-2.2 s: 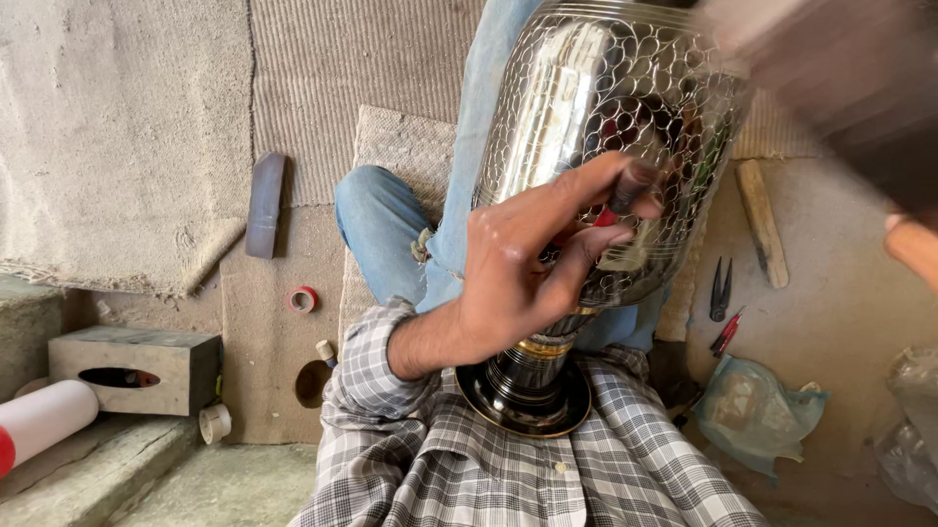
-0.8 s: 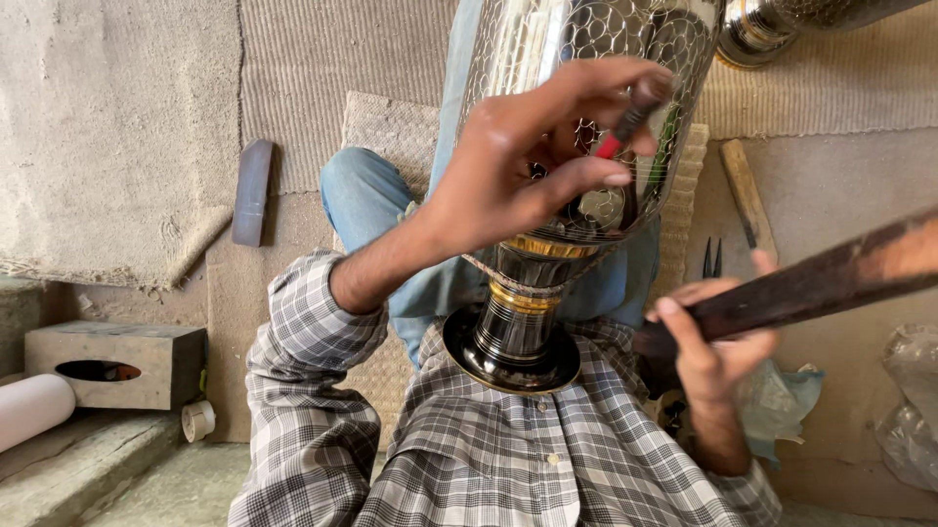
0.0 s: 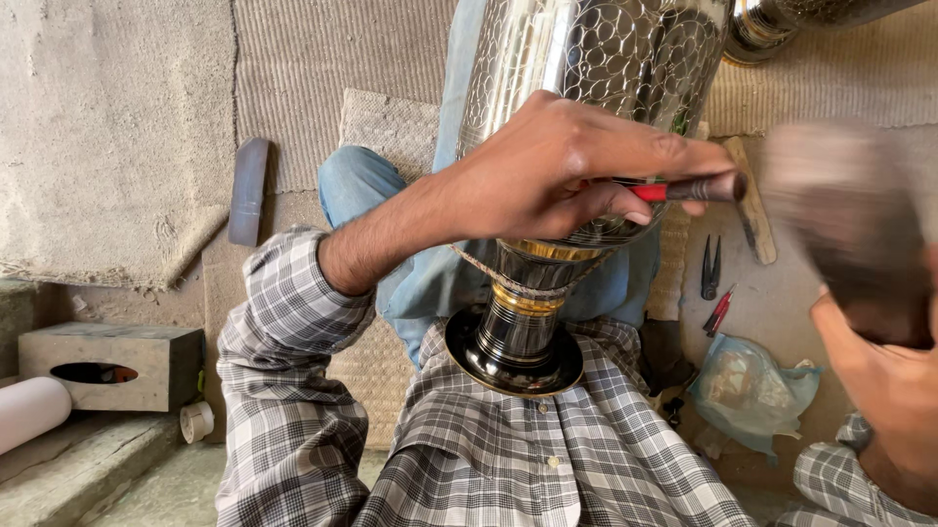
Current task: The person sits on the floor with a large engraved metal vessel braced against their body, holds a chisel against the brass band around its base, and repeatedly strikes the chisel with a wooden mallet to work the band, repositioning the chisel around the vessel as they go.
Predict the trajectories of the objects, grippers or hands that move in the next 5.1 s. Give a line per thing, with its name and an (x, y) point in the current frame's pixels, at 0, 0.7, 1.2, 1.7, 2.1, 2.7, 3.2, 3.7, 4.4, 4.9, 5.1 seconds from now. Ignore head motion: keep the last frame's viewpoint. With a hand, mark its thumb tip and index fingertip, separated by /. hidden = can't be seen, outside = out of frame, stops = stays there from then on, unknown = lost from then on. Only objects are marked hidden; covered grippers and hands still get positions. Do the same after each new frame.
red-banded metal chisel: (682, 190) (676, 277) (701, 237) (685, 168) (608, 158) (566, 167) (707, 221) (703, 254) (724, 181) (678, 160) (655, 138)
dark wooden mallet: (853, 234) (768, 322) (876, 342) (883, 164) (810, 90) (754, 130) (883, 280) (881, 354) (839, 363) (747, 293) (802, 251)
left hand: (646, 209)/(709, 155) (638, 258)/(724, 276) (652, 237)/(752, 219) (654, 201)/(707, 133) (617, 175)/(620, 108) (595, 173)/(562, 119) (664, 239)/(756, 190) (653, 253)/(756, 243) (670, 206)/(748, 167) (650, 198)/(702, 110) (635, 193)/(665, 92)
right hand: (819, 313)/(822, 295) (747, 314)/(804, 336) (812, 311)/(861, 311) (843, 265)/(866, 260) (746, 144)/(756, 118) (721, 143)/(722, 106) (803, 304)/(835, 298) (795, 318)/(836, 329) (734, 305)/(807, 313) (603, 307)/(690, 255) (690, 304)/(828, 259)

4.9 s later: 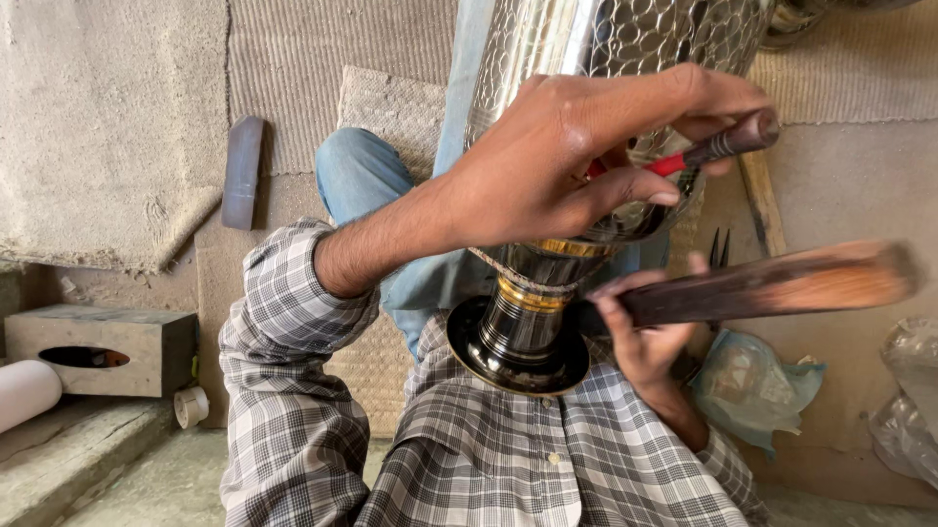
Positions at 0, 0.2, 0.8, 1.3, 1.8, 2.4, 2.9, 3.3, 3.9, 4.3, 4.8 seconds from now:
red-banded metal chisel: (701, 152) (676, 129) (669, 147) (697, 157) (704, 190) (702, 220) (699, 253) (631, 278) (599, 188) (579, 134) (710, 212)
dark wooden mallet: (755, 290) (814, 248) (918, 310) (904, 123) (919, 197) outside (833, 282) (829, 330) (736, 348) (764, 253) (835, 338)
left hand: (667, 191)/(733, 100) (650, 186)/(690, 79) (659, 185)/(688, 111) (661, 195)/(709, 122) (663, 223)/(718, 163) (612, 202)/(731, 198) (633, 221)/(744, 231) (610, 296)/(689, 281) outside (584, 169)/(608, 98) (664, 237)/(766, 175)
right hand: (607, 300)/(698, 249) (696, 299)/(841, 257) (850, 256)/(878, 242) (868, 231)/(891, 219) (895, 262)/(913, 257) (889, 285)/(905, 282) (850, 310)/(859, 324) (729, 309)/(861, 297) (601, 312)/(715, 295) (648, 301)/(713, 257) (760, 322)/(891, 316)

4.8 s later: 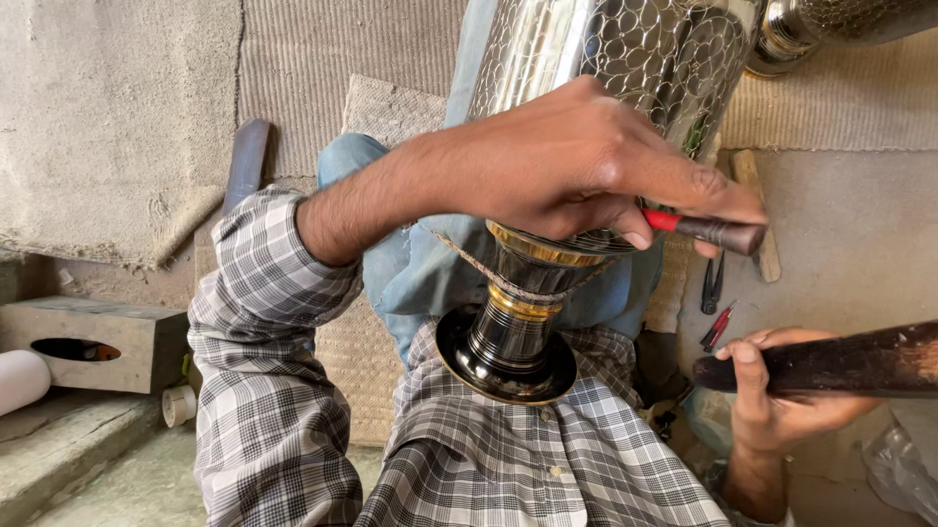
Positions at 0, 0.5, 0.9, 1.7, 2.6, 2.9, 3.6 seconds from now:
red-banded metal chisel: (699, 228) (712, 247) (713, 223) (603, 170) (695, 180) (722, 230) (714, 295)
dark wooden mallet: (828, 363) (875, 379) (915, 268) (788, 105) (884, 220) (921, 264) (903, 393)
left hand: (655, 251)/(754, 194) (667, 260)/(784, 228) (656, 220)/(750, 190) (608, 178)/(606, 119) (659, 220)/(710, 146) (665, 223)/(762, 195) (669, 279)/(780, 289)
right hand: (754, 344)/(884, 343) (846, 343)/(880, 346) (867, 303)/(869, 307) (741, 109)/(749, 108) (832, 235)/(853, 225) (856, 321)/(882, 316) (819, 305)/(853, 310)

